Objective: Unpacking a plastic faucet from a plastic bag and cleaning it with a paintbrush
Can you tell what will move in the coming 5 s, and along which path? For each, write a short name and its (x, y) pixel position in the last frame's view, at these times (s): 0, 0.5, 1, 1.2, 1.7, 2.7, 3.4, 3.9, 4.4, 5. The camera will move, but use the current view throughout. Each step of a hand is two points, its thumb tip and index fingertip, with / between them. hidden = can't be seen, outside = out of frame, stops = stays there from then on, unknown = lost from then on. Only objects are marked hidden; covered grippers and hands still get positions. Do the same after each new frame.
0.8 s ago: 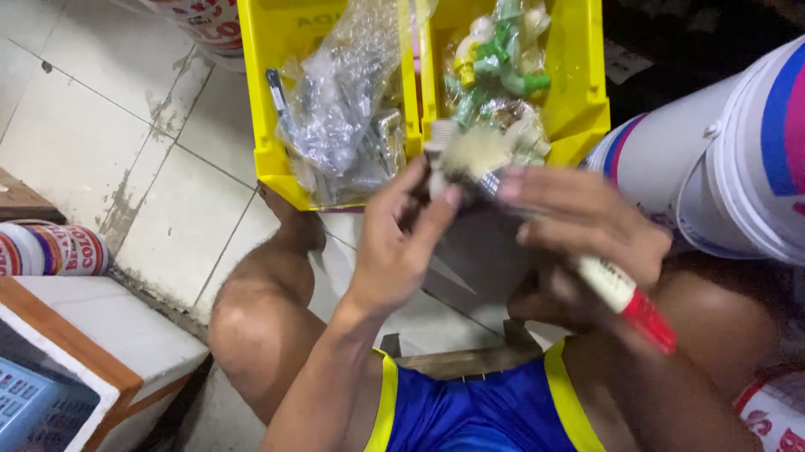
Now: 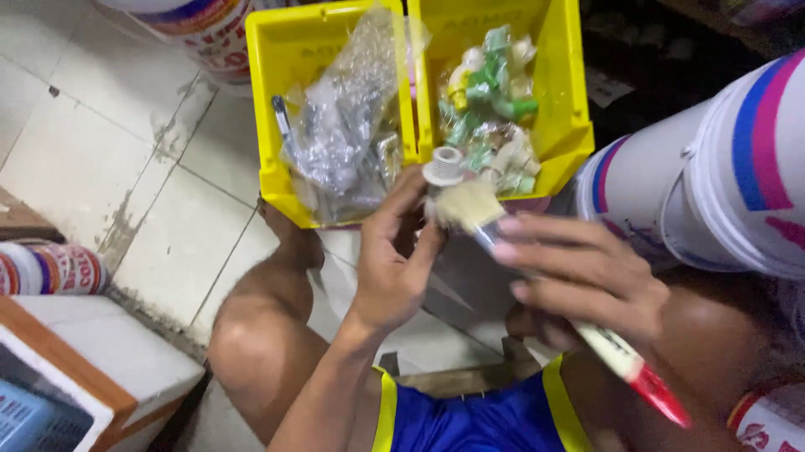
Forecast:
white plastic faucet: (440, 186) (440, 175) (434, 189) (434, 195) (439, 172) (442, 185) (434, 197) (435, 167) (463, 196) (481, 265)
paintbrush with red-tipped cream handle: (553, 295) (554, 267) (563, 257) (570, 238) (568, 251) (555, 276) (555, 264) (546, 261) (580, 208) (549, 173)
left hand: (442, 210)/(456, 168) (442, 214)/(445, 161) (452, 219)/(451, 175) (447, 223)/(455, 159) (433, 212)/(428, 158) (449, 209)/(426, 166) (445, 201)/(423, 184) (422, 200)/(399, 175) (448, 230)/(450, 189) (486, 277)/(486, 229)
right hand: (542, 340)/(509, 288) (525, 269)/(520, 260) (540, 274)/(527, 257) (544, 249)/(532, 246) (510, 304)/(535, 254) (525, 284)/(521, 272) (519, 258)/(519, 250) (530, 287)/(524, 270) (600, 212)/(589, 205) (549, 197)/(542, 146)

